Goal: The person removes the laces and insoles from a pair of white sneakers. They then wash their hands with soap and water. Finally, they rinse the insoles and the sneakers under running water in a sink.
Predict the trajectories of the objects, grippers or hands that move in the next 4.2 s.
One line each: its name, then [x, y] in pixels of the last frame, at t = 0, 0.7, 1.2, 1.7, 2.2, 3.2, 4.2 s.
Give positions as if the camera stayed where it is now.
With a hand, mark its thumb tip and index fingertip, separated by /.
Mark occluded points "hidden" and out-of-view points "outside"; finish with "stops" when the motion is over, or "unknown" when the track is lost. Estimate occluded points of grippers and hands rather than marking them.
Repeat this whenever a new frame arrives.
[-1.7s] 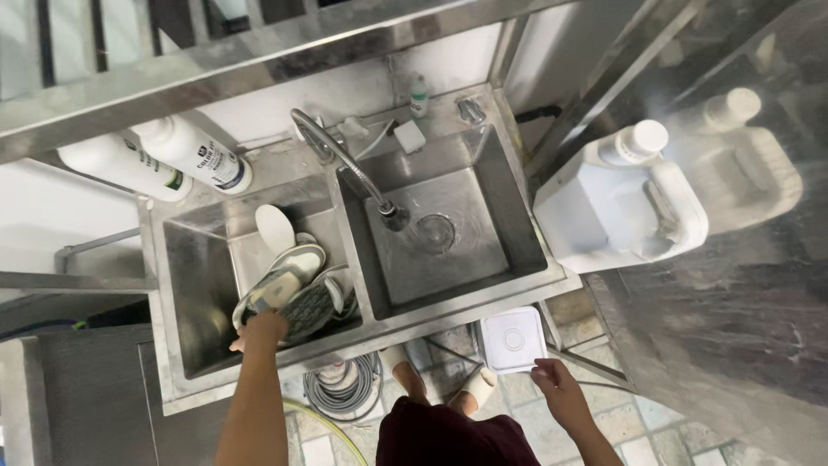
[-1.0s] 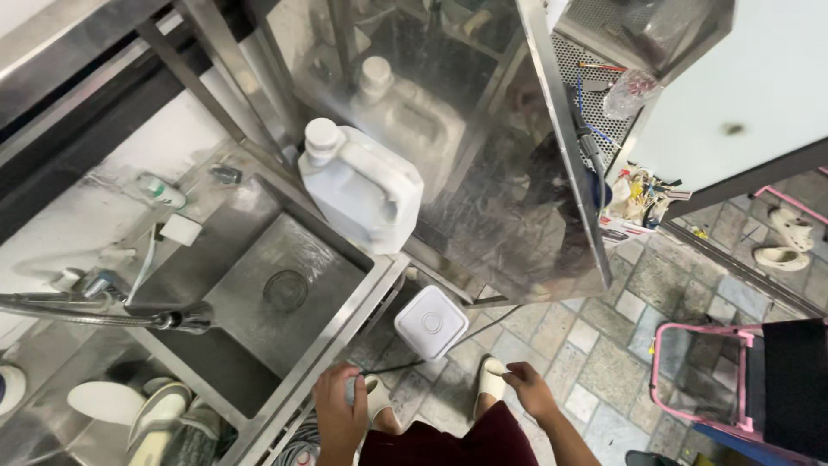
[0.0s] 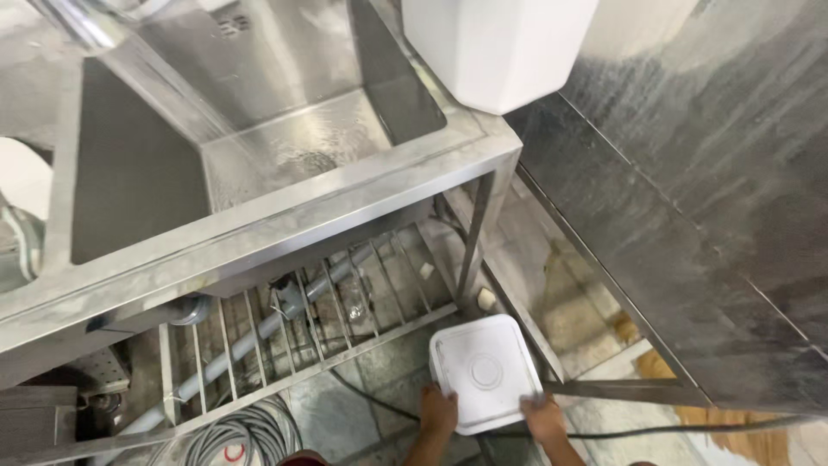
white square plastic lid: [485, 373] [530, 319] [562, 349] [548, 355] [548, 360] [550, 331] [542, 323]
left hand: [455, 388]/[434, 379] [450, 349]/[451, 348] [485, 371]/[481, 358] [491, 351]/[489, 342] [489, 351]/[489, 346] [486, 372]/[483, 363] [498, 387]/[492, 378]
right hand: [516, 390]/[531, 381] [576, 372]/[589, 356] [586, 400]/[601, 385] [575, 401]/[590, 387] [580, 403]/[593, 389] [585, 387]/[602, 375] [578, 379]/[593, 368]

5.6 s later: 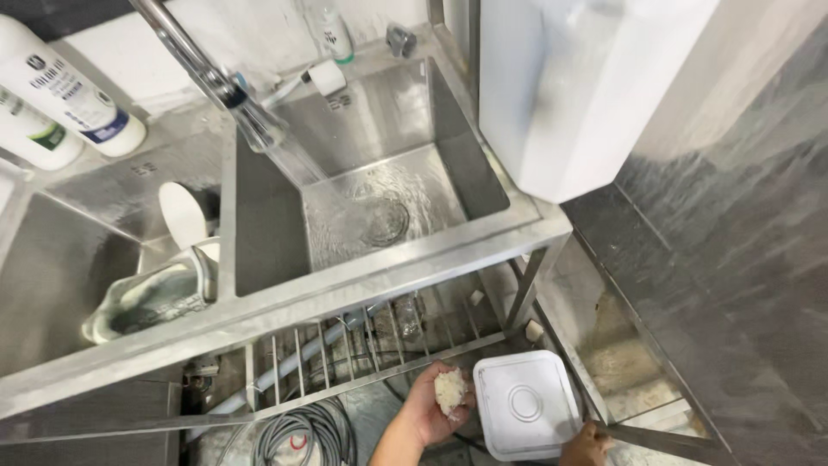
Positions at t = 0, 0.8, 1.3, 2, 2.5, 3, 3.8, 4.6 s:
white square plastic lid: [525, 404] [405, 291] stops
handful of cream-colored soap: [450, 390] [323, 208] [314, 211] hidden hidden hidden hidden hidden
left hand: [450, 367]/[459, 376] [325, 180]/[331, 184] [310, 183]/[320, 181] [304, 166]/[308, 154] [300, 171]/[314, 177] [300, 175]/[312, 176] [308, 146]/[312, 151] [294, 127]/[313, 125]
right hand: [575, 416]/[588, 415] [510, 339]/[514, 330] [430, 292]/[428, 277] [425, 266]/[421, 254] [292, 173]/[301, 143] [237, 145]/[243, 104] [410, 234]/[415, 215] [488, 336]/[487, 328]

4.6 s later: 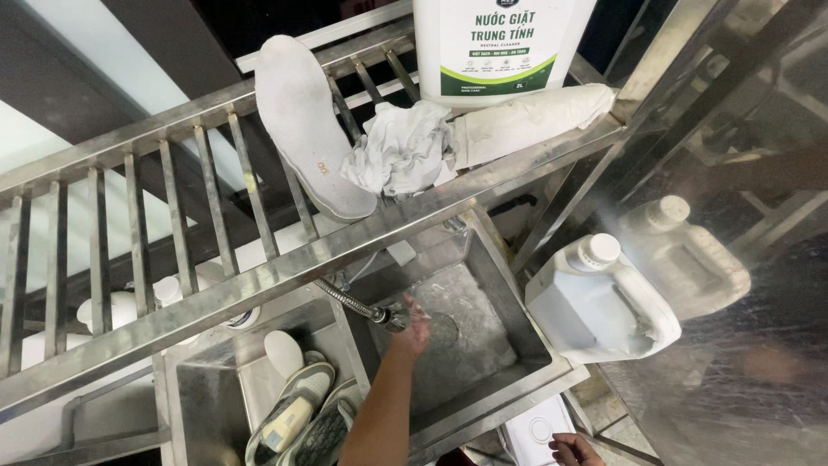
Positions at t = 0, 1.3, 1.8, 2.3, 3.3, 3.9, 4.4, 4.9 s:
left hand: [394, 292]/[409, 290] [392, 311]/[412, 318] [408, 302]/[419, 300] [396, 298]/[410, 306] [398, 293]/[404, 291] [397, 298]/[403, 295] [392, 312]/[402, 301] [399, 297]/[408, 296]
right hand: [554, 433]/[551, 425] [538, 407]/[533, 399] [520, 388]/[514, 380] [531, 394]/[523, 386] [535, 396]/[528, 388] [535, 398]/[528, 389] [535, 401]/[528, 392] [534, 406]/[528, 397]

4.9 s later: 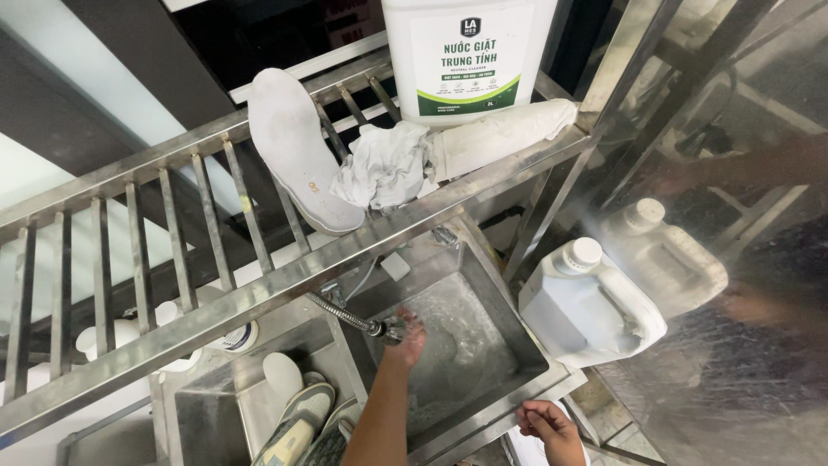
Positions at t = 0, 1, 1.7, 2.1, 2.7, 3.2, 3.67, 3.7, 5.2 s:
left hand: [392, 309]/[401, 307] [402, 316]/[406, 317] [392, 314]/[413, 314] [391, 311]/[399, 303] [407, 308]/[399, 297] [417, 314]/[423, 308] [394, 307]/[406, 295] [394, 306]/[407, 295] [386, 320]/[402, 311]
right hand: [529, 408]/[523, 400] [406, 297]/[396, 303] [395, 322]/[395, 327] [420, 301]/[404, 305] [412, 318]/[400, 317] [417, 306]/[420, 296] [433, 301]/[429, 295] [439, 298]/[433, 295] [390, 314]/[396, 312]

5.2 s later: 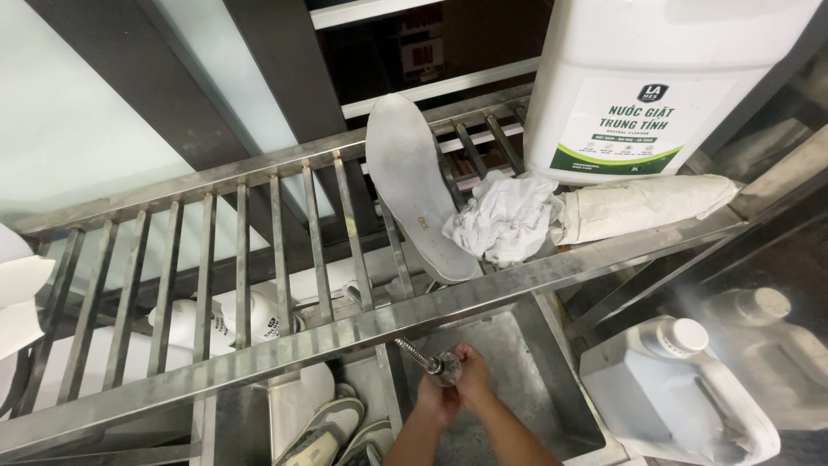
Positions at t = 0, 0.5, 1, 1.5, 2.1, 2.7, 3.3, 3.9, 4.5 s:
left hand: [438, 361]/[455, 355] [432, 362]/[450, 356] [430, 364]/[439, 361] [475, 400]/[478, 385] [523, 446]/[527, 407] [484, 432]/[450, 411] [479, 410]/[451, 385] [486, 386]/[465, 361] [515, 442]/[497, 410]
right hand: [442, 355]/[448, 354] [436, 371]/[441, 351] [537, 392]/[539, 380] [560, 452]/[558, 429] outside/[581, 464] outside/[560, 457] outside/[557, 457] outside/[557, 460] outside/[546, 459]

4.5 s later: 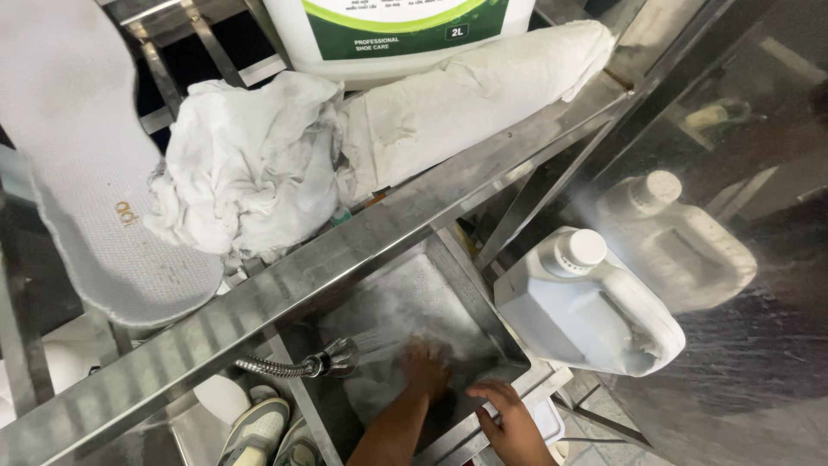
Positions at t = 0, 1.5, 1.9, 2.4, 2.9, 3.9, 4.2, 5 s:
left hand: [448, 366]/[427, 341] [375, 373]/[368, 356] [422, 372]/[421, 356] [387, 373]/[381, 362] [371, 334]/[365, 327] [430, 376]/[424, 375] [398, 334]/[392, 337] [384, 301]/[387, 315]
right hand: [479, 413]/[470, 389] [461, 417]/[450, 391] [461, 418]/[451, 395] [456, 415]/[446, 390] [455, 417]/[445, 392] [458, 412]/[450, 386] [458, 414]/[450, 390] [445, 408]/[439, 389]

